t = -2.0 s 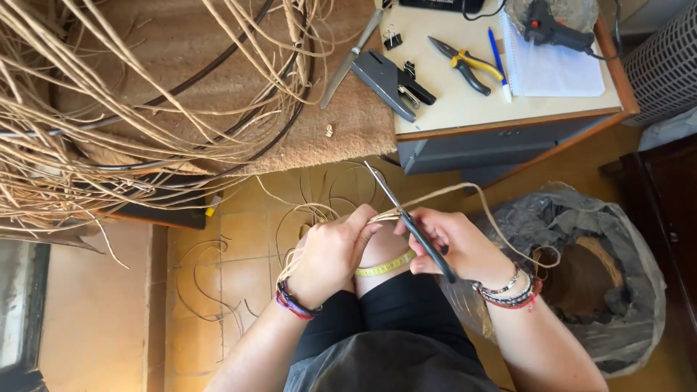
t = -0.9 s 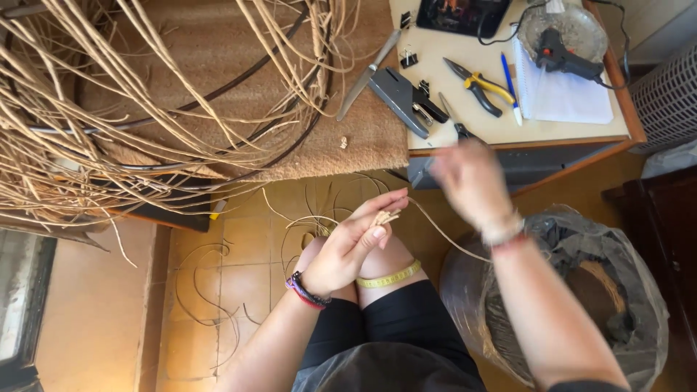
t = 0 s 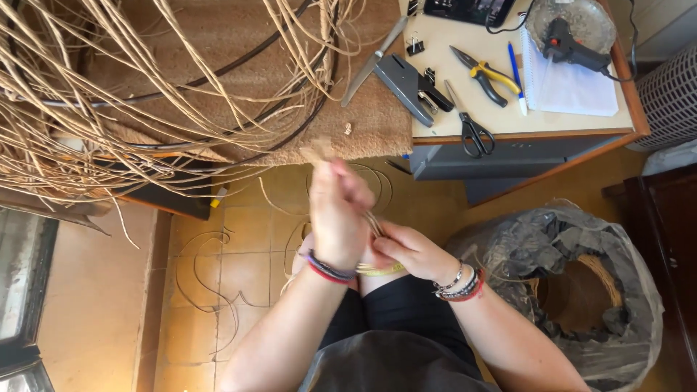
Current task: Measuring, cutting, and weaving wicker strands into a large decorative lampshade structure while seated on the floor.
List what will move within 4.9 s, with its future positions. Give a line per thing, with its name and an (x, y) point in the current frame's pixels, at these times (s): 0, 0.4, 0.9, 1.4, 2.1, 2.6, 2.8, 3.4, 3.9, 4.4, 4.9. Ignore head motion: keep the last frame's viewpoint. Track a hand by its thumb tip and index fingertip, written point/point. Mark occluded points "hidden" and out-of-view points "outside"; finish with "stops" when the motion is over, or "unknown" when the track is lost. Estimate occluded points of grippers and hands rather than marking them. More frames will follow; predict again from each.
black-handled scissors: (468, 124) (468, 124) (468, 124) (468, 124) (468, 124) (468, 124) (468, 124) (468, 124) (477, 127) (421, 222) (421, 230)
bundle of cut wicker strands: (354, 201) (353, 218) (391, 242) (347, 197) (350, 206) (362, 220) (351, 217) (361, 224) (352, 210) (359, 241) (364, 240)
long single wicker strand: hidden hidden hidden hidden hidden hidden hidden hidden (458, 198) (467, 206) (447, 214)
left hand: (320, 162)/(340, 178) (186, 207)/(196, 210) (402, 242)/(401, 200) (274, 223)/(264, 218) (275, 222)/(266, 218) (351, 230)/(348, 222) (317, 225)/(314, 224) (404, 211)/(397, 204) (379, 204)/(379, 209) (386, 233)/(373, 250) (396, 240)/(405, 252)
right hand: (381, 242)/(370, 240) (491, 224)/(482, 229) (416, 234)/(417, 242) (454, 206)/(440, 206) (467, 212)/(462, 216) (437, 218)/(427, 220) (453, 208)/(445, 215) (432, 182)/(436, 181) (476, 161)/(482, 144) (417, 264)/(412, 243) (417, 267)/(417, 259)

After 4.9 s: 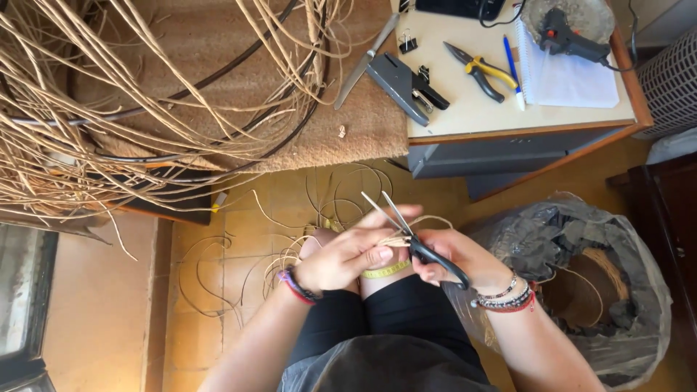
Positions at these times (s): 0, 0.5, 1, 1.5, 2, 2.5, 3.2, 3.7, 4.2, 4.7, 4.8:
black-handled scissors: (416, 243) (451, 164) (465, 120) (472, 128) stops
bundle of cut wicker strands: (359, 250) (364, 233) (366, 231) (349, 216) (347, 217) (354, 228) (375, 232) (355, 227) (368, 206) (368, 233) (335, 258)
long single wicker strand: (444, 221) (456, 265) (460, 260) (494, 289) (521, 283) hidden hidden hidden hidden hidden hidden
left hand: (392, 250)/(402, 261) (392, 230)/(389, 244) (391, 228)/(392, 243) (348, 191)/(371, 197) (341, 190)/(359, 204) (147, 231)/(164, 231) (334, 242)/(335, 233) (361, 248)/(356, 192) (288, 226)/(287, 220) (358, 243)/(362, 185) (413, 254)/(418, 184)
right hand: (415, 275)/(415, 266) (442, 199)/(449, 180) (463, 150)/(467, 136) (397, 228)/(388, 243) (379, 240)/(365, 227) (515, 232)/(495, 216) (458, 232)/(463, 240) (425, 227)/(412, 223) (476, 211)/(478, 221) (422, 234)/(413, 231) (412, 241)/(410, 239)

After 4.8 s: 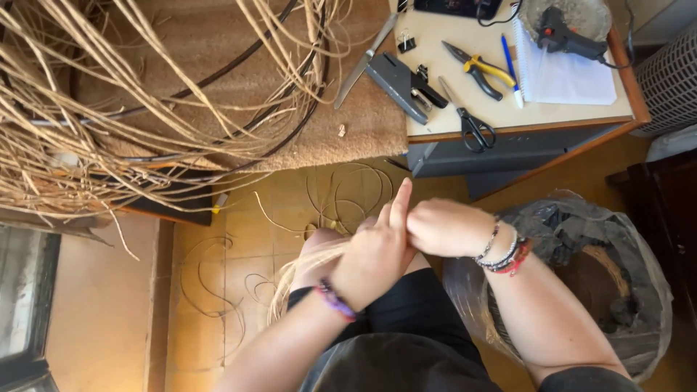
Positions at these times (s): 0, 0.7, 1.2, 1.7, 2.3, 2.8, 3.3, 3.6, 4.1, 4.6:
black-handled scissors: (467, 120) (453, 113) (465, 170) (420, 232) (428, 217) (455, 113) stops
bundle of cut wicker strands: (332, 256) (348, 213) (339, 212) (359, 241) (367, 236) (365, 232) (335, 200) (352, 211) (360, 210) (362, 231)
long single wicker strand: hidden (444, 197) (439, 203) (462, 211) (460, 233) (458, 253) (479, 266) (482, 278) (488, 283) hidden
left hand: (410, 249)/(411, 178) (362, 206)/(357, 206) (350, 208)/(347, 207) (378, 238)/(381, 245) (388, 238)/(409, 237) (383, 232)/(400, 231) (337, 191)/(360, 189) (351, 196)/(377, 193) (350, 194)/(371, 204) (214, 206)/(231, 211)
right hand: (409, 236)/(407, 234) (458, 134)/(470, 111) (465, 184)/(466, 168) (420, 269)/(412, 247) (432, 240)/(430, 234) (463, 133)/(470, 117) (410, 230)/(403, 245) (390, 242)/(385, 250) (387, 242)/(380, 238) (451, 239)/(456, 251)

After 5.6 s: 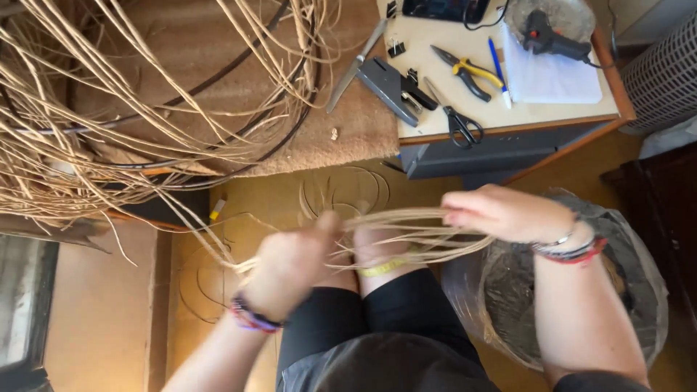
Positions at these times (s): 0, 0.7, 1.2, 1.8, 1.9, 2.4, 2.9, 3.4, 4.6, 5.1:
black-handled scissors: (454, 118) (454, 118) (454, 118) (454, 118) (454, 118) (456, 116) (441, 242) (438, 222) (466, 113) (466, 113)
bundle of cut wicker strands: (376, 229) (323, 268) (354, 205) (367, 228) (369, 220) (358, 207) (355, 197) (372, 217) (359, 209) (373, 214)
long single wicker strand: hidden hidden hidden (539, 190) (537, 190) (458, 197) (488, 188) (497, 200) (498, 262) (498, 262)
left hand: (329, 245)/(328, 232) (398, 267)/(396, 204) (258, 230)/(259, 224) (387, 233)/(381, 221) (377, 225)/(368, 219) (364, 210)/(358, 208) (358, 205)/(356, 205) (381, 221)/(380, 219) (366, 212)/(365, 219) (382, 220)/(384, 228)
right hand: (450, 220)/(455, 226) (404, 245)/(395, 240) (486, 209)/(469, 198) (428, 217)/(418, 216) (441, 204)/(435, 208) (465, 146)/(477, 117) (440, 270)/(427, 256) (424, 247)/(423, 242) (388, 268)/(384, 255) (395, 258)/(400, 251)

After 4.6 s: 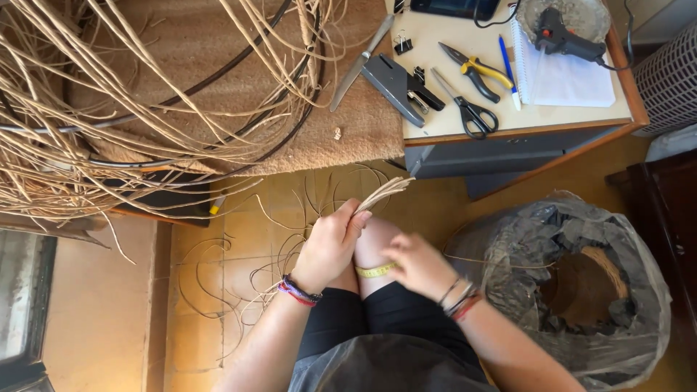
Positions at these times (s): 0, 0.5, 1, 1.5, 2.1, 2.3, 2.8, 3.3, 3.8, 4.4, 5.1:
bundle of cut wicker strands: (359, 209) (373, 213) (451, 244) (451, 292) (539, 255) (562, 266) (621, 241) (580, 242) (557, 220) (412, 172) outside
yellow measuring tape: (376, 270) (376, 270) (376, 270) (496, 316) outside outside (618, 309) (560, 291) (523, 264) stops
large woven wicker lampshade: (147, 98) (147, 98) (147, 98) (147, 98) (147, 98) (147, 98) (147, 98) (147, 98) (147, 98) (147, 98) outside
left hand: (366, 212)/(365, 218) (383, 220)/(385, 227) (467, 249)/(459, 252) (485, 300)/(465, 306) (554, 261)/(538, 273) (605, 274)/(587, 265) (637, 247)/(622, 264) (598, 250)/(589, 250) (563, 222)/(561, 243) (356, 97)/(381, 98) outside
right hand: (390, 266)/(386, 252) (396, 256)/(401, 249) (458, 274)/(457, 275) (470, 317)/(480, 295) outside outside (617, 339)/(617, 320) (624, 325)/(635, 313) (483, 293)/(481, 269) (382, 216)/(382, 215) outside

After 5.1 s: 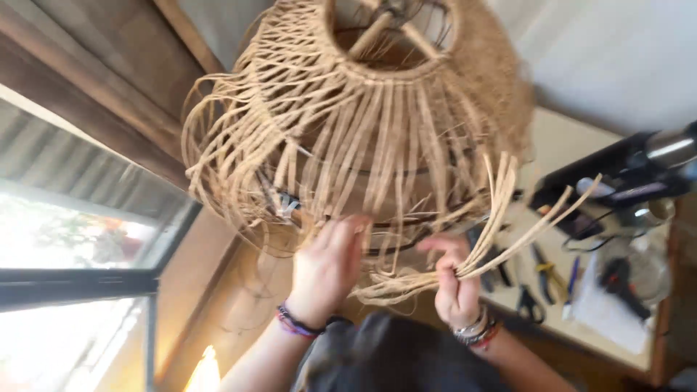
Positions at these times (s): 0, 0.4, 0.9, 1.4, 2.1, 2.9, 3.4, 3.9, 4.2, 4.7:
bundle of cut wicker strands: (463, 270) (429, 228) (383, 229) (369, 260) (585, 302) (583, 327) (656, 273) (572, 232) (552, 199) (508, 172)
large woven wicker lampshade: (359, 125) (353, 129) (351, 120) (333, 139) (340, 135) stops
left hand: (358, 252)/(364, 234) (347, 248)/(359, 230) (293, 222)/(308, 210) (283, 255)/(299, 238) (509, 376)/(502, 308) (571, 377)/(555, 355) (501, 279)/(503, 275) (528, 197)/(523, 189) (516, 181)/(504, 149) (515, 198)/(493, 165)
right hand: (439, 274)/(437, 283) (412, 237)/(409, 240) (371, 234)/(367, 238) (357, 264)/(354, 259) (564, 307)/(549, 328) (585, 348)/(583, 337) outside (586, 260)/(578, 267) (555, 210)/(555, 219) (502, 175)/(503, 181)

